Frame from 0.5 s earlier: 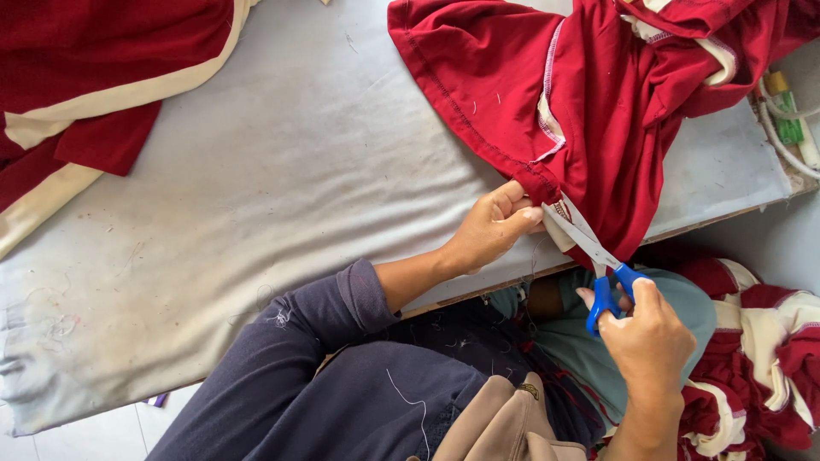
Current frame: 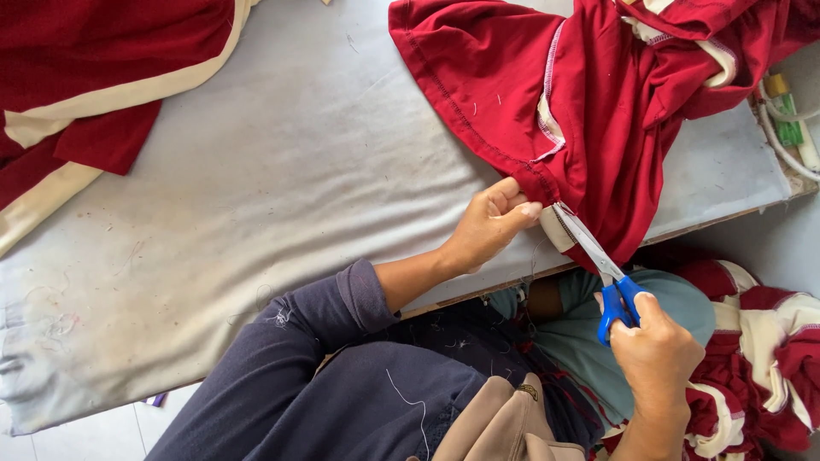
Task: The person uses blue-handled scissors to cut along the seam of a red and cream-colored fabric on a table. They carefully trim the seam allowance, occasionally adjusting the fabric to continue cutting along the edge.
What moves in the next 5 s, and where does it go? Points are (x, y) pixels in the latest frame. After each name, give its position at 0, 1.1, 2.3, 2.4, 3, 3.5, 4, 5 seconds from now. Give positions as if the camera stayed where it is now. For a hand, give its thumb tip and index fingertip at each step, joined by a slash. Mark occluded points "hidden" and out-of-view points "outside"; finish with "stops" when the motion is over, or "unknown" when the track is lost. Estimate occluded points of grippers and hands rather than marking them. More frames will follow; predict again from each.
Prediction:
blue-handled scissors: (607, 271) (590, 255) (583, 246) (582, 244) (576, 241) (582, 244) (585, 246) (608, 140)
left hand: (540, 208)/(553, 192) (537, 204)/(548, 179) (533, 201)/(547, 174) (532, 201)/(546, 173) (535, 204)/(549, 183) (530, 188)/(529, 197) (534, 194)/(532, 209) (532, 192)/(540, 175)
right hand: (603, 296)/(635, 316) (569, 294)/(613, 292) (567, 277)/(602, 285) (567, 275)/(599, 278) (548, 278)/(596, 271) (559, 280)/(600, 292) (570, 274)/(602, 289) (562, 186)/(583, 167)

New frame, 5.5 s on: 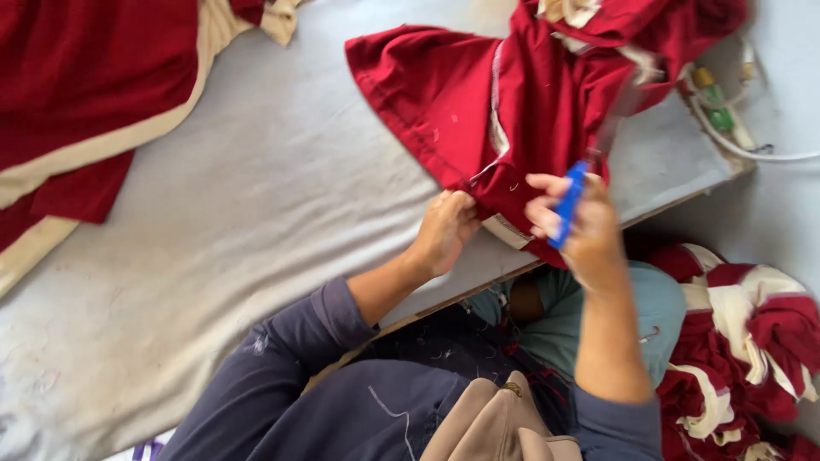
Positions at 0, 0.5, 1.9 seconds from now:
blue-handled scissors: (587, 166) (578, 208) (615, 140)
red and cream garment: (538, 109) (538, 100) (472, 78)
left hand: (472, 201)/(476, 195) (433, 158)/(446, 164) (490, 200)/(503, 208)
right hand: (531, 220)/(556, 193) (540, 249)/(552, 231) (469, 81)/(462, 50)

